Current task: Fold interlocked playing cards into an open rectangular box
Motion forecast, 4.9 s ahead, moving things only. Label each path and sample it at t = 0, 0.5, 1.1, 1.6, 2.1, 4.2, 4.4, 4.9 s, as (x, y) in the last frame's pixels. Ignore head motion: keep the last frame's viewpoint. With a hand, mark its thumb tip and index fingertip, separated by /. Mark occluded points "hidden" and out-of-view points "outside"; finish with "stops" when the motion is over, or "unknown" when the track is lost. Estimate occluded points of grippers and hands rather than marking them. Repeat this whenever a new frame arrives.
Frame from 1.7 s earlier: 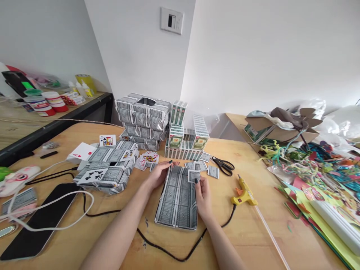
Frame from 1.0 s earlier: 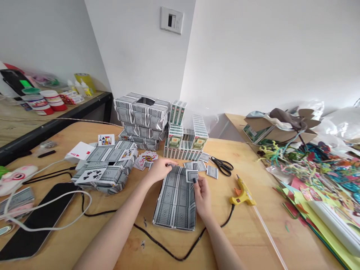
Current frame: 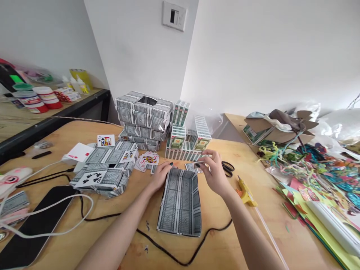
folded playing card square: (195, 164) (180, 164) (176, 165) (174, 165) (173, 165) hidden hidden hidden
left hand: (172, 166)/(176, 169) (171, 165)/(169, 174) (171, 166)/(167, 174) (169, 165)/(167, 174) (169, 163)/(176, 172) (170, 164)/(173, 173) stops
right hand: (202, 164)/(196, 163) (184, 166)/(181, 165) (181, 166)/(179, 169) (178, 166)/(177, 168) (177, 166)/(175, 168) (181, 167)/(176, 168) (186, 162)/(180, 163) (182, 169)/(178, 170)

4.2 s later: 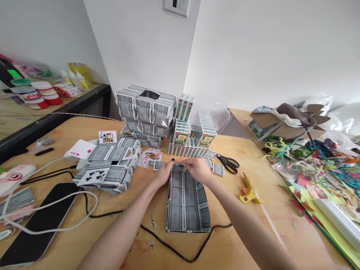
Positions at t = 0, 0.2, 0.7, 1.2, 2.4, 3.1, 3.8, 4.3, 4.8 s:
left hand: (174, 161)/(177, 170) (174, 161)/(177, 171) (175, 162)/(178, 172) (176, 162)/(176, 171) (176, 158)/(174, 168) (175, 173)/(178, 153) (175, 173)/(180, 154) (175, 173)/(179, 153) (179, 165)/(184, 159)
right hand: (185, 164)/(180, 165) (190, 159)/(184, 160) (186, 166)/(182, 167) (190, 171)/(188, 160) (196, 166)/(193, 162) (183, 164)/(176, 163) (184, 163)/(177, 163) stops

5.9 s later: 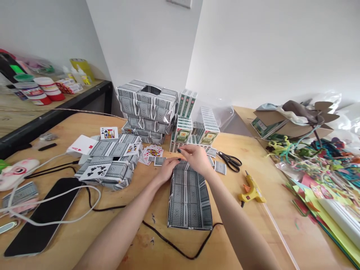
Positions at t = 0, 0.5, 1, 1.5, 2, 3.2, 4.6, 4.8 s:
folded playing card square: (159, 160) (159, 160) (156, 150) (197, 157) (201, 161) (196, 161) stops
right hand: (182, 151)/(177, 151) (159, 158)/(156, 154) (157, 151)/(151, 147) (204, 156)/(202, 159) (211, 161)/(206, 165) (201, 163)/(199, 166) (200, 165)/(198, 167) (205, 165)/(201, 167)

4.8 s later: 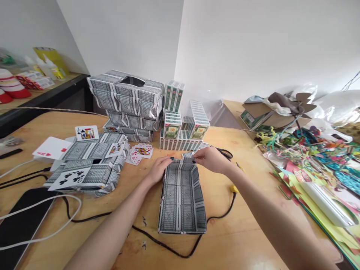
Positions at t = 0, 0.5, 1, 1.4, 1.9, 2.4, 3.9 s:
open box woven from playing cards: (182, 197) (182, 197) (182, 197) (182, 198) (182, 198) (183, 199) (188, 202)
left hand: (173, 160)/(175, 167) (173, 160)/(176, 166) (173, 160)/(178, 165) (173, 160)/(180, 162) stops
right hand: (196, 160)/(193, 163) (196, 162)/(192, 163) (192, 161)/(186, 160) stops

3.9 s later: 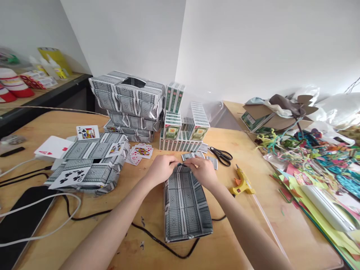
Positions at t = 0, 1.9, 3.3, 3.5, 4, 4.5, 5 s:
open box woven from playing cards: (186, 203) (182, 153) (167, 154) (167, 155) (164, 159) (168, 158) (188, 183)
left hand: (177, 163)/(181, 165) (188, 162)/(184, 144) (154, 160)/(161, 165) (154, 161)/(160, 169) (154, 162)/(162, 161) (160, 166)/(162, 175) (182, 183)/(184, 189)
right hand: (189, 163)/(184, 164) (190, 161)/(193, 138) (166, 182)/(162, 166) (166, 183)/(160, 165) (168, 188)/(163, 166) (173, 193)/(161, 180) (195, 180)/(191, 185)

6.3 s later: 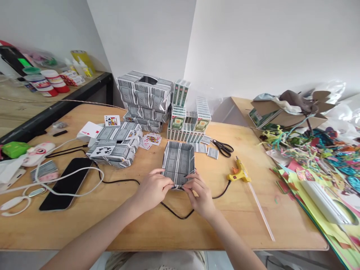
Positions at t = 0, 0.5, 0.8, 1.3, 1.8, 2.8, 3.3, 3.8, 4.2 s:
open box woven from playing cards: (179, 164) (178, 165) (181, 158) (186, 161) (178, 165) (185, 170) (184, 170) (183, 171) (170, 166)
left hand: (172, 184)/(172, 189) (173, 184)/(169, 187) (174, 158)/(174, 164) (180, 164)/(183, 170) (180, 155)/(182, 163) (178, 164)/(180, 173) (167, 151)/(174, 149) (162, 155)/(162, 158) (155, 176)/(152, 185)
right hand: (187, 188)/(185, 192) (190, 189)/(194, 168) (206, 167)/(212, 150) (196, 160)/(207, 148) (195, 166)/(196, 152) (194, 161)/(192, 152) unknown

